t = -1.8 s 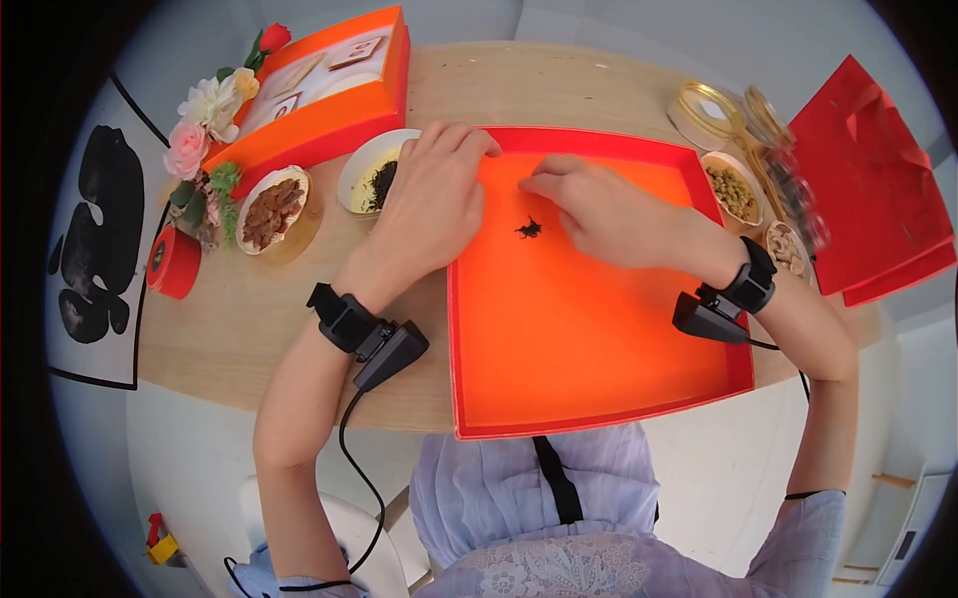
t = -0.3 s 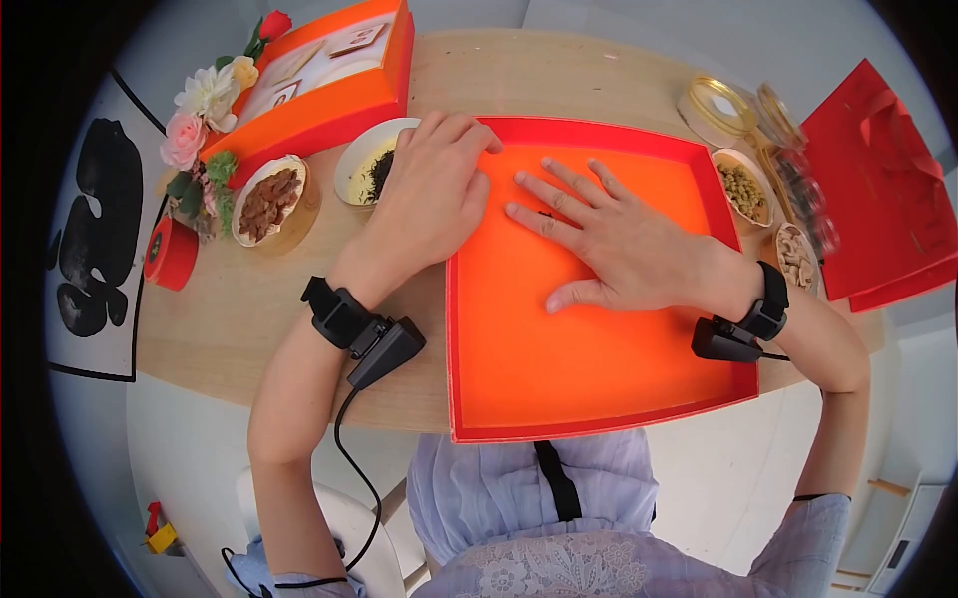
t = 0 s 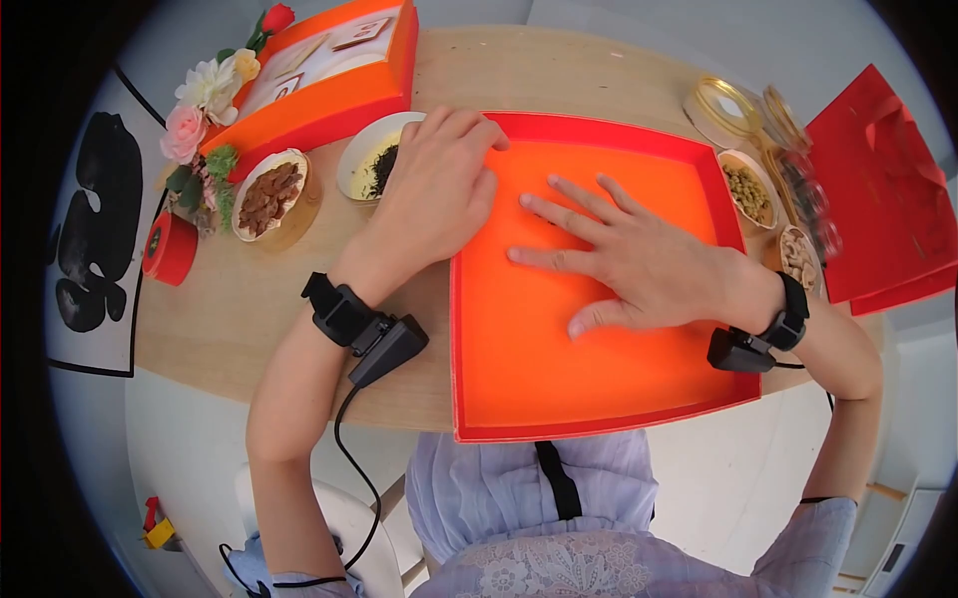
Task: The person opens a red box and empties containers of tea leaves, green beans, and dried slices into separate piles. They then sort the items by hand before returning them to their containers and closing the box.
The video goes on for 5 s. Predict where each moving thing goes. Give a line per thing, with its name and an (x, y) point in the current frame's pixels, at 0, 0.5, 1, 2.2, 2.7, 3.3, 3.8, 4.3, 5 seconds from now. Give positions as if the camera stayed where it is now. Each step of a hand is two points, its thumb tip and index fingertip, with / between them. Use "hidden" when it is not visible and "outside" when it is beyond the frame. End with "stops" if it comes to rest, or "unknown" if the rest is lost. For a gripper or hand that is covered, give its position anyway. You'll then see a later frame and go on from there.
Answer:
left hand: (475, 171)/(493, 145) (474, 170)/(491, 147) (470, 169)/(491, 147) (482, 171)/(503, 164) (549, 337)/(546, 330) (546, 339)/(538, 331) (548, 354)/(534, 343) stops
right hand: (567, 334)/(520, 249) (619, 310)/(579, 229) (612, 297)/(582, 224) (560, 215)/(549, 207) (452, 127)/(450, 124) (444, 132)/(428, 133) (579, 211)/(525, 200) (594, 203)/(546, 188) (585, 217)/(529, 213)

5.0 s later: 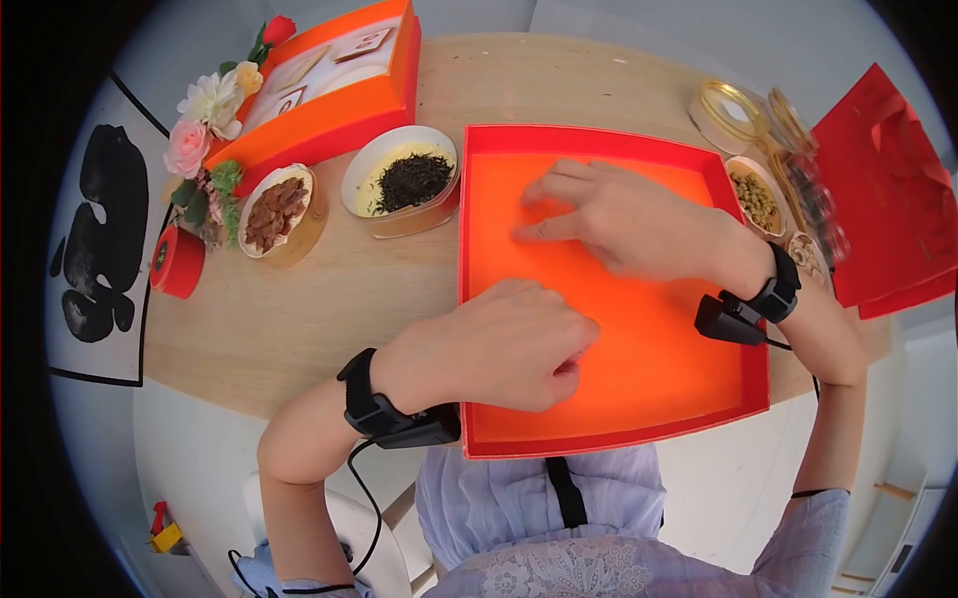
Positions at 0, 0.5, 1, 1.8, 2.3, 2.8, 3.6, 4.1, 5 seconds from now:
right hand: (592, 231)/(536, 228) (618, 238)/(572, 238) (624, 227)/(568, 221) (626, 232)/(565, 226) (498, 149)/(466, 168) (457, 151)/(451, 142) (615, 239)/(566, 219) (625, 228)/(574, 216) (570, 224)/(555, 211)

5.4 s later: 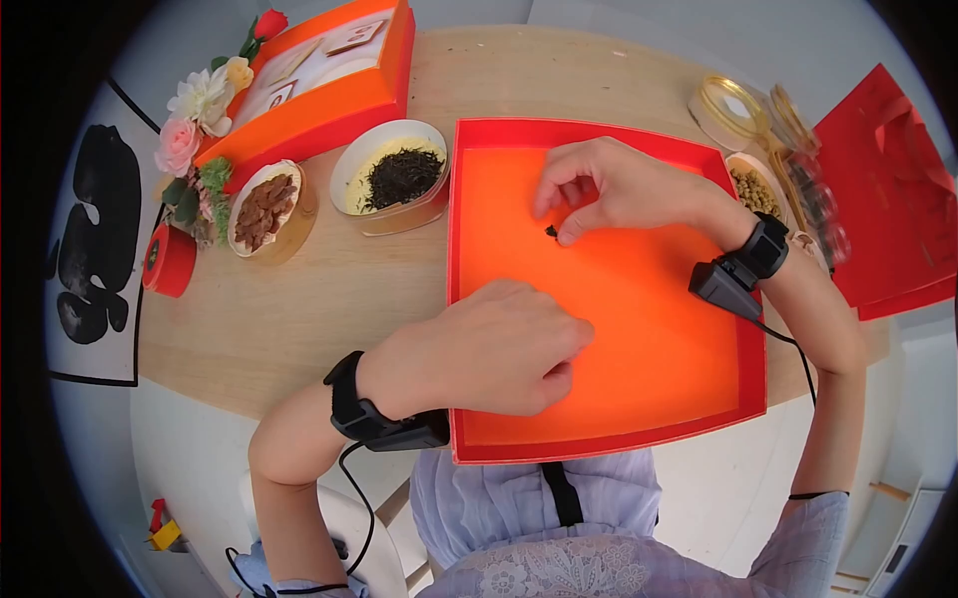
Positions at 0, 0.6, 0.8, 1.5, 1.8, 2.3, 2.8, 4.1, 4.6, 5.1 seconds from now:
right hand: (568, 240)/(554, 220) (567, 226)/(561, 223) (568, 221)/(556, 219) (416, 151)/(417, 149) (415, 158)/(401, 154) (570, 274)/(524, 226) (578, 270)/(548, 206) (536, 193)/(530, 188) (413, 153)/(406, 157) (534, 161)/(506, 153)

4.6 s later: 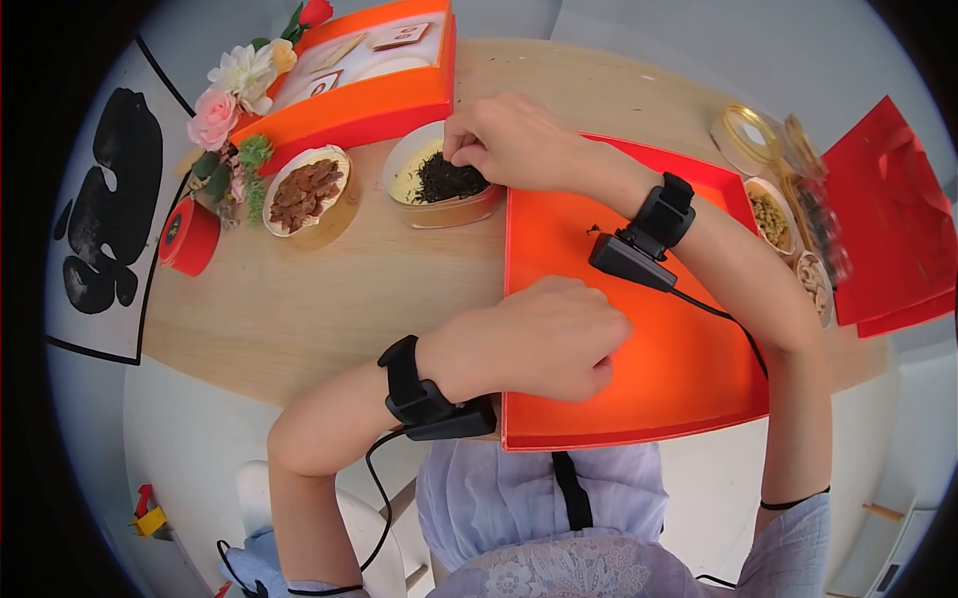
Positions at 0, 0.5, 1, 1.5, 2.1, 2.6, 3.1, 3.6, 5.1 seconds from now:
small clump of black tea leaves: (594, 229) (594, 229) (606, 230) (627, 237) stops
right hand: (469, 153)/(461, 155) (585, 172)/(558, 162) (618, 301)/(612, 213) (611, 228)/(607, 213) (588, 234)/(617, 213) (601, 229)/(632, 205) (454, 156)/(473, 142) (592, 172)/(555, 164) (664, 237)/(620, 213)

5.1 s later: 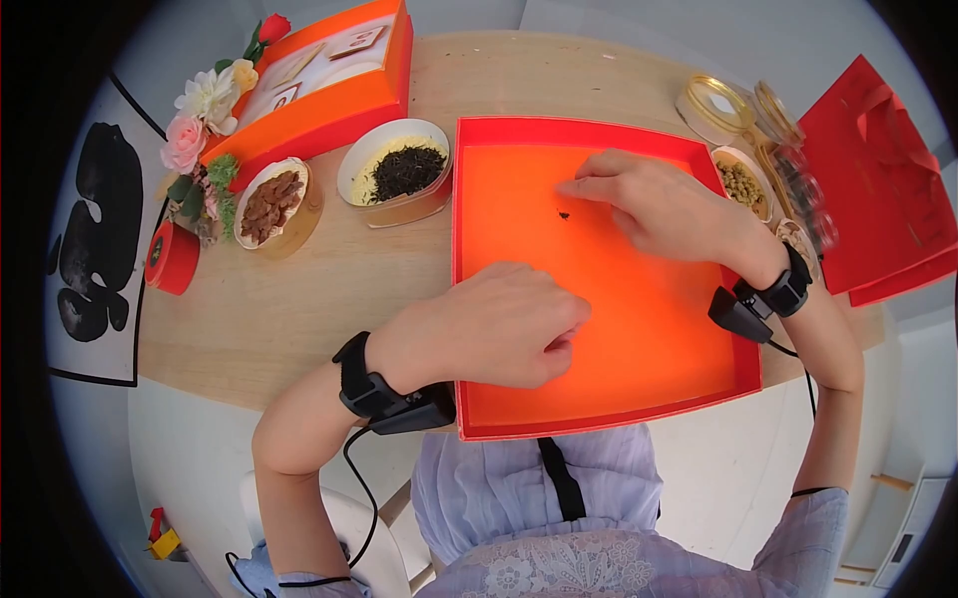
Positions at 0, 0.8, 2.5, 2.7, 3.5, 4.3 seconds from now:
right hand: (622, 213)/(573, 192) (615, 217)/(574, 207) (564, 215)/(563, 206) (565, 209)/(563, 206) (406, 149)/(410, 149) (594, 226)/(545, 209)

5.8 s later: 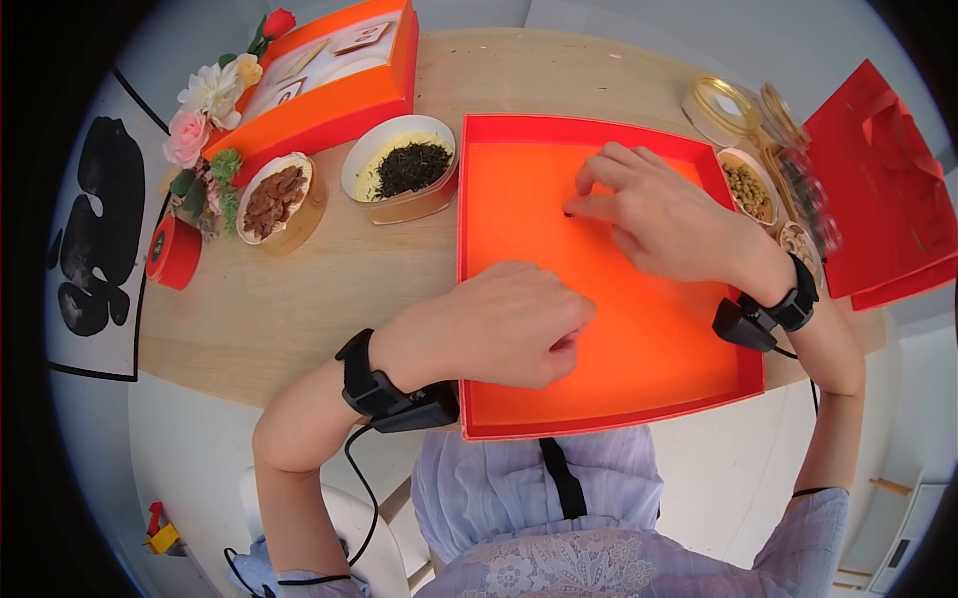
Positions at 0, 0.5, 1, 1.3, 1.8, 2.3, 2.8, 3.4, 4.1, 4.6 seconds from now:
right hand: (622, 223)/(584, 208) (628, 255)/(589, 219) (626, 249)/(587, 212) (625, 243)/(577, 213) (626, 256)/(580, 222) (632, 237)/(584, 225) (415, 157)/(421, 153) (612, 221)/(568, 211) (623, 222)/(591, 211) (584, 216)/(588, 213)

